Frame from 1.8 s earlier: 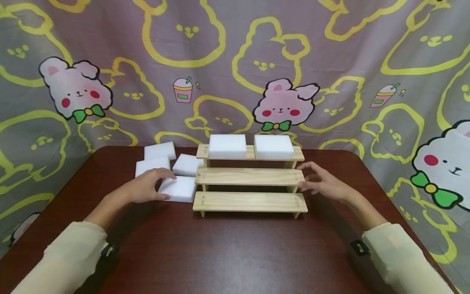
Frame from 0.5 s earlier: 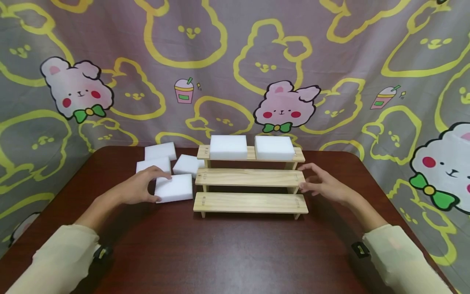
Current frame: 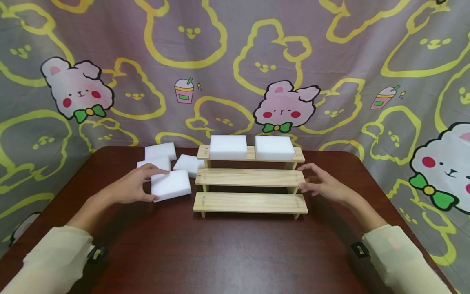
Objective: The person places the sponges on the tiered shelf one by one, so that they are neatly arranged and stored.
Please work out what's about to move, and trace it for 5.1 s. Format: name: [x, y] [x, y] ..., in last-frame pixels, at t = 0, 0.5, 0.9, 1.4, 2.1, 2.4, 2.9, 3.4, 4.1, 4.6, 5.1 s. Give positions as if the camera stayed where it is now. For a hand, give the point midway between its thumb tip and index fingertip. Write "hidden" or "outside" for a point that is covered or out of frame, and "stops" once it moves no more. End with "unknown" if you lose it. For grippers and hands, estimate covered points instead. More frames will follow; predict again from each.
white rectangular sponge: [170, 185] [169, 182] [168, 180] [167, 177] [175, 180] [179, 181] [192, 182] [200, 179] [211, 180] [218, 180] [221, 180]
left hand: [164, 187] [162, 186] [161, 185] [157, 181] [165, 184] [170, 185] [182, 186] [190, 183] [201, 183] [207, 184] [212, 184]

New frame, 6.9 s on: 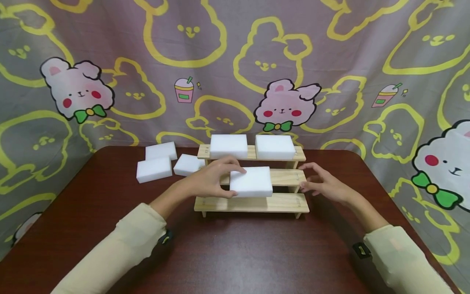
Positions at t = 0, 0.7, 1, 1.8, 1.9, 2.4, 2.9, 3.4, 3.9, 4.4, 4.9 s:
white rectangular sponge: [250, 181] [267, 181] [272, 179] [276, 180] [276, 179] [275, 179] [279, 177] [278, 176] stops
left hand: [242, 184] [256, 184] [261, 182] [264, 184] [263, 183] [262, 182] [264, 181] [264, 180] [264, 178] stops

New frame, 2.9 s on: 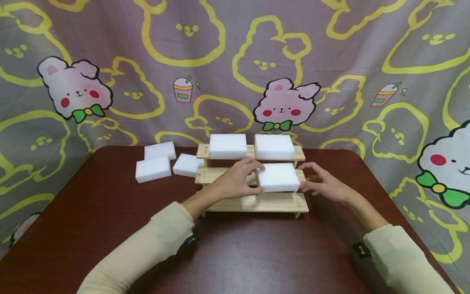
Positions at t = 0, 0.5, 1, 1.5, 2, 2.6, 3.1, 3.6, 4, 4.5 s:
left hand: [264, 181] [264, 180] [264, 177] [264, 175] [264, 175] [253, 175] [229, 173] [201, 169] [182, 168] [158, 167]

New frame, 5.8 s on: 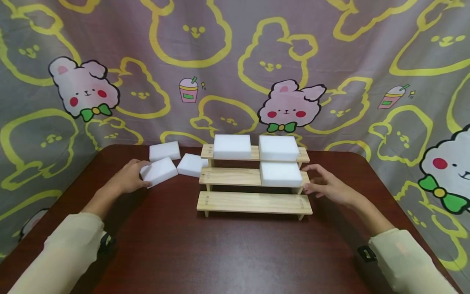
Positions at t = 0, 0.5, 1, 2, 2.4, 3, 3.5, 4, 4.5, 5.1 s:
white rectangular sponge: [159, 171] [159, 173] [161, 169] [168, 166] [170, 167] [173, 169] [178, 171] [181, 174] [190, 176] [202, 179]
left hand: [150, 175] [150, 176] [152, 172] [158, 168] [159, 168] [161, 170] [165, 171] [170, 173] [178, 176] [189, 179]

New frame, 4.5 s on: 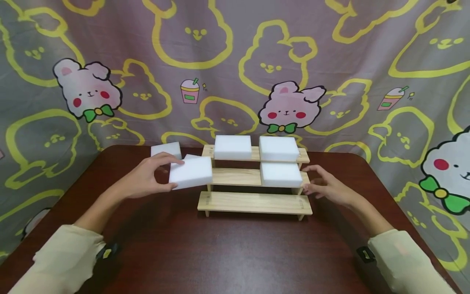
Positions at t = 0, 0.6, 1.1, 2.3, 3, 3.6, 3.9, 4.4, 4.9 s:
white rectangular sponge: [191, 173] [201, 176] [205, 174] [218, 178] [225, 180] [226, 180] [228, 179] [230, 175] [232, 174]
left hand: [179, 176] [190, 179] [193, 177] [207, 180] [211, 183] [212, 182] [214, 181] [216, 179] [218, 177]

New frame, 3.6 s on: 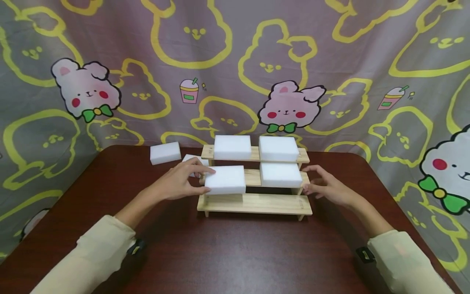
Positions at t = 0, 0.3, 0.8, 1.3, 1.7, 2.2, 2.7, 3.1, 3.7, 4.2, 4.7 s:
white rectangular sponge: [189, 159] [189, 159] [189, 159] [189, 159] [189, 159] [189, 159] [189, 159] [196, 166] [193, 170] [190, 176] [188, 177]
left hand: [212, 182] [213, 181] [216, 180] [217, 177] [218, 176] [217, 175] [196, 171] [189, 169] [184, 171] [181, 176] [179, 181]

